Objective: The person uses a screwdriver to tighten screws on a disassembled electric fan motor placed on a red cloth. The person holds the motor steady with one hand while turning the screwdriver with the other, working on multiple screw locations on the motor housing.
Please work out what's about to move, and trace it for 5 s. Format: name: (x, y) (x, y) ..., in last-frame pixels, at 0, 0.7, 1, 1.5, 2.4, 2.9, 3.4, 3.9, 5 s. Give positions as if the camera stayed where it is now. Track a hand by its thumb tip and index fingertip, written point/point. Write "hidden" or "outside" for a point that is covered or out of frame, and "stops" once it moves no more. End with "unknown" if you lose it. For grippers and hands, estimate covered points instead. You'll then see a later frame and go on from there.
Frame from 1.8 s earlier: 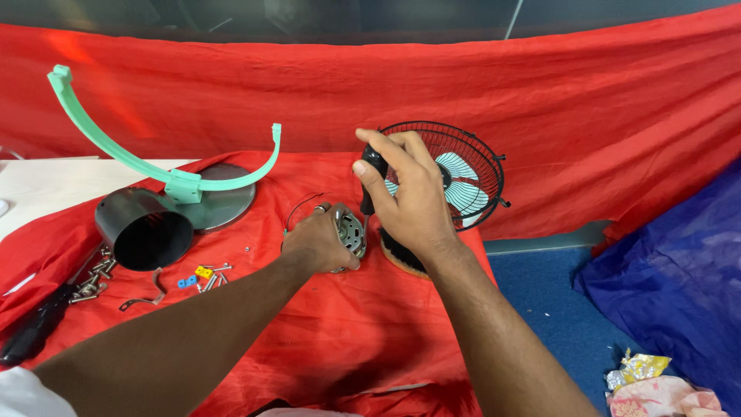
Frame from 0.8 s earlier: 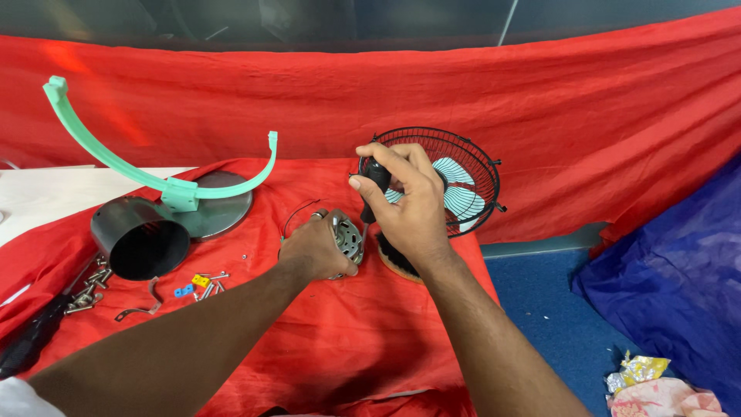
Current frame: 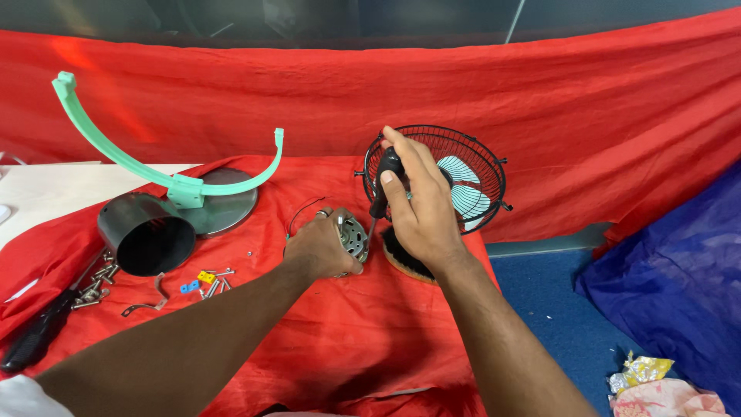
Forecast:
black-handled screwdriver: (381, 197) (372, 183) (368, 186) (368, 188) (365, 181) (360, 182) (357, 180) (357, 179) (357, 172)
silver fan motor with wires: (346, 240) (335, 252) (333, 261) (334, 263) (337, 253) stops
left hand: (352, 275)/(348, 224) (331, 254)/(334, 236) (329, 250)/(346, 228) (336, 286)/(358, 255) (349, 275)/(357, 237) (349, 277)/(356, 239) (351, 277)/(356, 240) (352, 275)/(356, 240) (353, 267)/(353, 238)
right hand: (387, 171)/(387, 129) (374, 170)/(373, 128) (374, 168)/(372, 122) (361, 176)/(367, 133) (370, 161)/(367, 120) (360, 160)/(358, 121) (360, 160)/(357, 117) (362, 160)/(359, 113) (354, 154)/(353, 109)

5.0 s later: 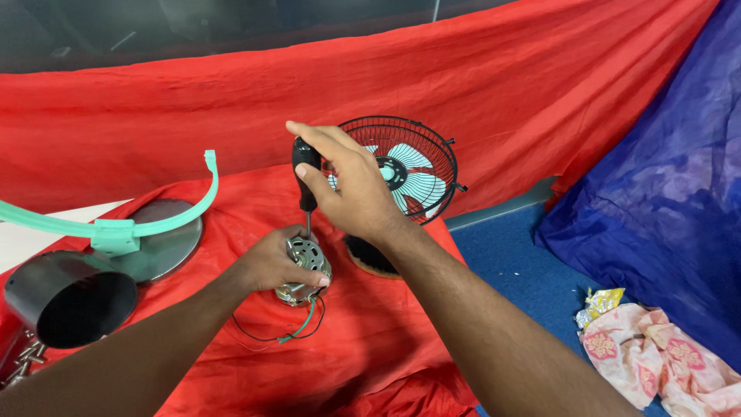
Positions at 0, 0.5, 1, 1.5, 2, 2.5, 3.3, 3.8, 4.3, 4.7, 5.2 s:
black-handled screwdriver: (308, 189) (304, 191) (311, 190) (309, 189) (315, 189) (323, 187) (313, 186) (308, 190) (308, 194) (311, 188) (316, 187)
right hand: (300, 170)/(289, 123) (300, 172)/(283, 122) (312, 168)/(297, 120) (304, 170)/(295, 123) (306, 169)/(306, 129) (316, 158)/(320, 121) (308, 161)/(296, 114) (300, 169)/(281, 122) (304, 163)/(291, 123) (313, 170)/(303, 122) (315, 161)/(311, 116)

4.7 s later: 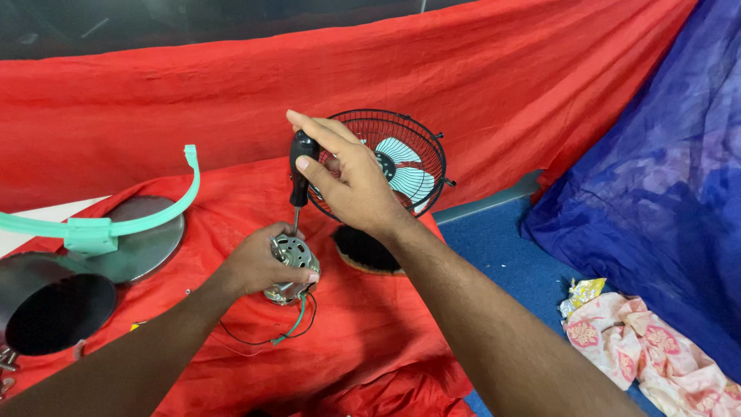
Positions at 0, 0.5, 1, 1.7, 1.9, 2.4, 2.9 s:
left hand: (312, 277)/(305, 244) (314, 278)/(304, 241) (315, 280)/(306, 246) (317, 282)/(307, 248) (317, 282)/(308, 251) (322, 285)/(309, 252) (328, 285)/(312, 245)
right hand: (302, 165)/(291, 116) (304, 155)/(298, 110) (295, 159)/(286, 110) (293, 158)/(284, 110) (281, 159)/(279, 119) (292, 155)/(292, 120) (302, 150)/(303, 121)

